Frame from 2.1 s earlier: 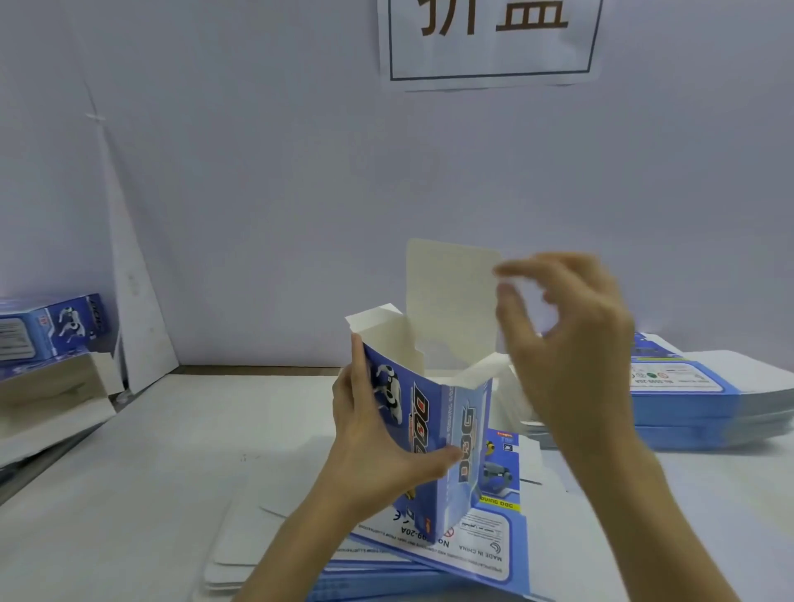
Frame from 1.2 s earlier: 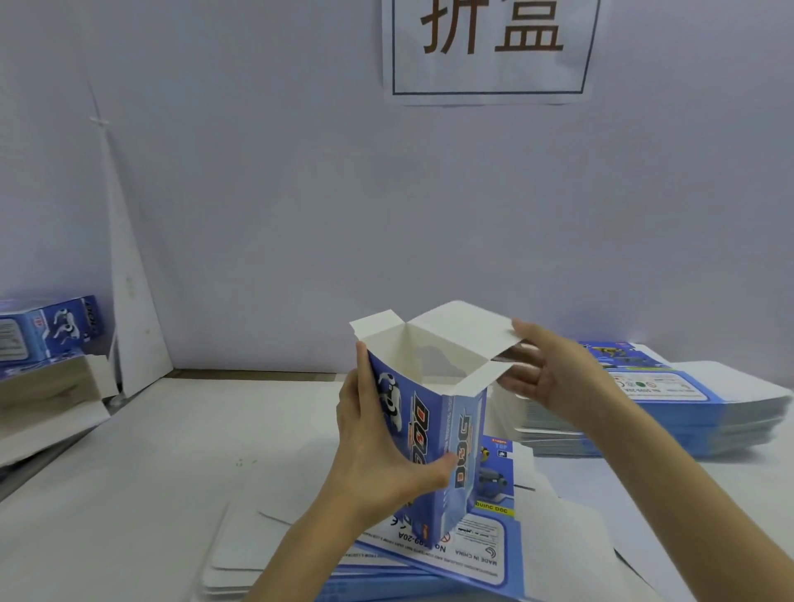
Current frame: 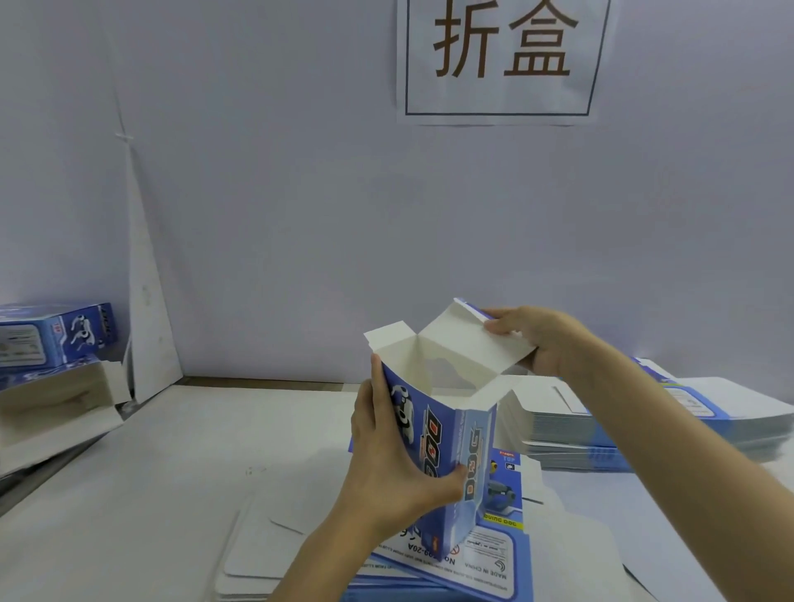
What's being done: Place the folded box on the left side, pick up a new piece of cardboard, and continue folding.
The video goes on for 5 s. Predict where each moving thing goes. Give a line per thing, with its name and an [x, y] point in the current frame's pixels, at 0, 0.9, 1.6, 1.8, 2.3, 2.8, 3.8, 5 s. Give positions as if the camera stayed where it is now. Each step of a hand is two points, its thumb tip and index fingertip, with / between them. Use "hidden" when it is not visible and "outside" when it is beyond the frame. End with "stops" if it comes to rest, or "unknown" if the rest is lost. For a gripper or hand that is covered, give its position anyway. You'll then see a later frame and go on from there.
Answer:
blue toy dog box: [440, 441] [406, 415] [447, 424] [421, 397] [443, 350] [423, 363] hidden hidden
blue toy dog box: [469, 544] [469, 544] [469, 544] [469, 544] [469, 544] [469, 544] [434, 504] [408, 473]
left hand: [468, 466]/[370, 356] [415, 412]/[376, 374] [419, 401]/[418, 374] [388, 376]/[404, 392] [395, 388]/[401, 358] [383, 405]/[390, 391] [399, 486]/[363, 440] [351, 390]/[355, 406]
right hand: [486, 333]/[476, 319] [524, 355]/[482, 345] [490, 408]/[496, 340] [478, 440]/[486, 352] [470, 408]/[469, 353] [474, 389]/[455, 368] [430, 540]/[433, 475] [459, 415]/[464, 419]

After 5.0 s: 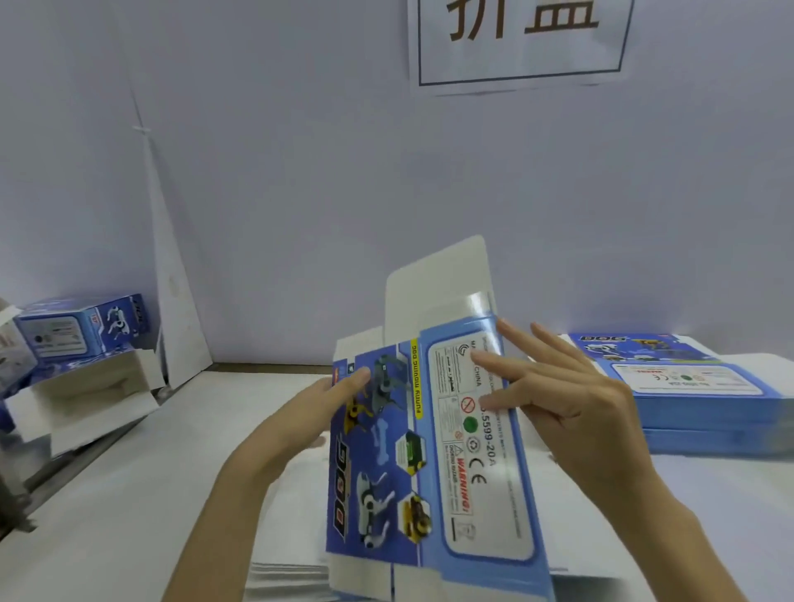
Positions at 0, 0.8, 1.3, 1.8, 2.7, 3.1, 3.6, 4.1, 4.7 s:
blue toy dog box: [428, 453] [467, 376] [521, 375] [501, 387] [516, 376] [567, 336] [503, 371] [490, 372] [496, 371]
left hand: [371, 371]/[376, 388] [375, 330]/[373, 311] [446, 341]/[413, 307] [431, 369]/[411, 340] [432, 348]/[412, 317] [463, 401]/[410, 286] [463, 450]/[435, 340] [445, 445]/[417, 362] [457, 436]/[436, 336]
right hand: [482, 395]/[488, 399] [491, 358]/[515, 304] [528, 354]/[523, 375] [543, 355]/[526, 359] [548, 351]/[533, 343] [546, 353]/[536, 312] [556, 322]/[511, 329] [553, 347]/[502, 318] [525, 353]/[514, 325]

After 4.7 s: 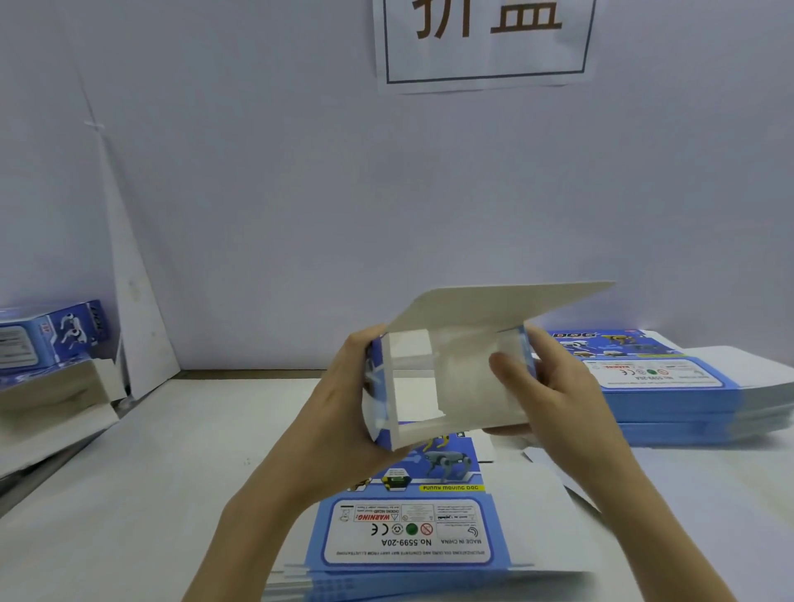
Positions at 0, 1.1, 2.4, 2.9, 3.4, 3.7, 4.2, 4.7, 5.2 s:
blue toy dog box: [449, 379] [433, 384] [441, 345] [444, 365] [437, 378] [433, 377] [420, 364] [408, 368] [403, 375]
left hand: [425, 441]/[401, 340] [412, 384]/[410, 350] [489, 444]/[321, 291] [462, 455]/[374, 290] [452, 440]/[408, 280] [454, 473]/[399, 290] [440, 453]/[381, 270] [450, 463]/[415, 288] [440, 459]/[414, 297]
right hand: [492, 354]/[481, 326] [493, 374]/[519, 421] [474, 362]/[481, 359] [546, 312]/[553, 346] [493, 363]/[464, 368] [506, 356]/[483, 365] [562, 312]/[564, 298] [621, 294]/[581, 298] [557, 321]/[530, 311]

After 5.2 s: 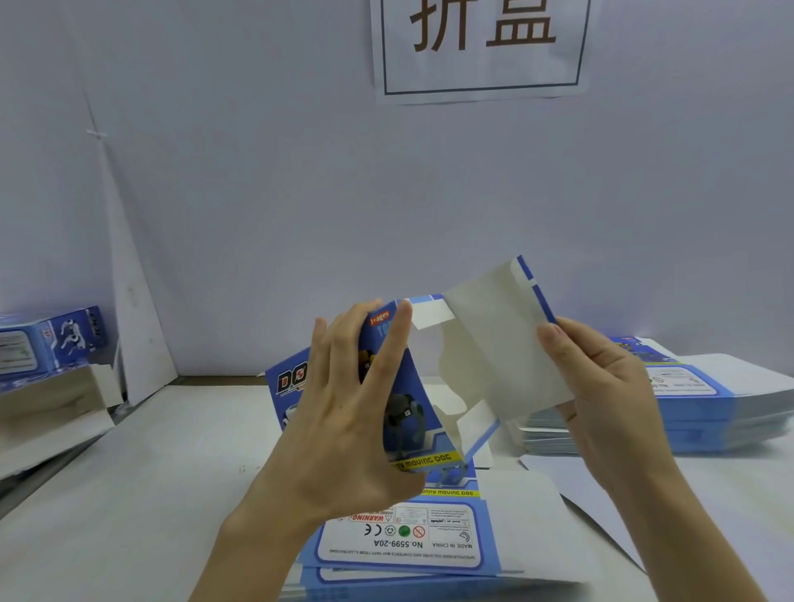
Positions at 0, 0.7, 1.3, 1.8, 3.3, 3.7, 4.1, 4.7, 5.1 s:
blue toy dog box: [397, 382] [391, 383] [374, 384] [373, 386] [447, 346] [429, 339] [422, 375] [425, 383] [427, 380]
left hand: [433, 467]/[407, 305] [471, 458]/[397, 295] [470, 434]/[376, 292] [471, 429]/[386, 286] [415, 379]/[378, 300] [405, 384]/[369, 282] [418, 425]/[350, 292] [412, 380]/[361, 285] [406, 381]/[357, 283]
right hand: [548, 330]/[522, 319] [523, 329]/[506, 290] [445, 362]/[428, 301] [415, 385]/[418, 299] [471, 380]/[536, 254] [435, 419]/[455, 292] [467, 401]/[456, 312] [478, 383]/[443, 349] [474, 389]/[480, 282]

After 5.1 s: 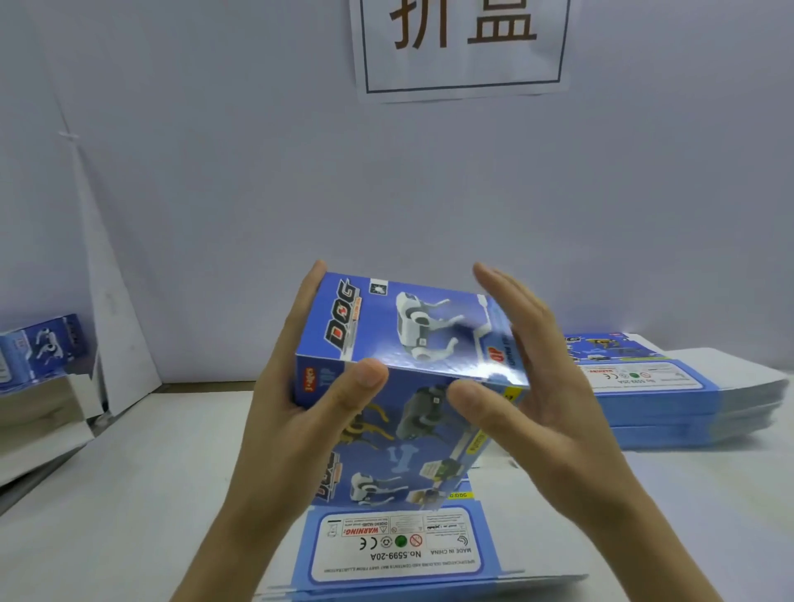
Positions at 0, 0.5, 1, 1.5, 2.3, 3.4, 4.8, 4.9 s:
blue toy dog box: [407, 385] [349, 367] [417, 371] [446, 368] [435, 447] [429, 445] [414, 446] [412, 445]
left hand: [379, 389]/[336, 285] [274, 310]/[262, 292] [349, 373]/[332, 352] [408, 367]/[389, 327] [347, 404]/[374, 341] [358, 399]/[352, 373] [499, 497]/[370, 391] [481, 482]/[366, 402]
right hand: [454, 393]/[460, 282] [444, 439]/[457, 350] [487, 405]/[452, 352] [465, 397]/[420, 372] [539, 385]/[477, 357] [508, 385]/[494, 358] [458, 440]/[485, 450] [439, 443]/[461, 434]

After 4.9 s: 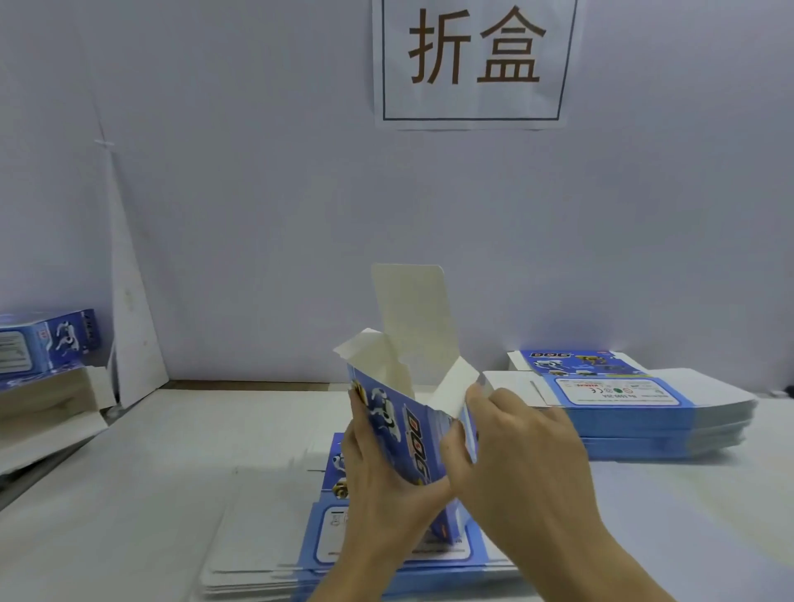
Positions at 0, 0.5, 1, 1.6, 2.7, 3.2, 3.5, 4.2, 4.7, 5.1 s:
blue toy dog box: [416, 441] [420, 443] [419, 443] [423, 444] [415, 443] [421, 444] [419, 433] [429, 429] stops
left hand: [476, 476]/[371, 403] [463, 487]/[368, 399] [464, 491]/[363, 397] [467, 484]/[364, 403] [459, 484]/[369, 410] [465, 484]/[363, 406] [458, 452]/[355, 393] [409, 446]/[393, 423] [394, 443]/[399, 447] [399, 442]/[402, 437]
right hand: [440, 438]/[460, 431] [434, 267]/[453, 265] [478, 399]/[480, 405] [491, 382]/[491, 385] [447, 297]/[457, 299] [465, 295]/[463, 293] [486, 405]/[496, 375] [437, 481]/[466, 412] [445, 480]/[467, 418] [449, 479]/[470, 419]

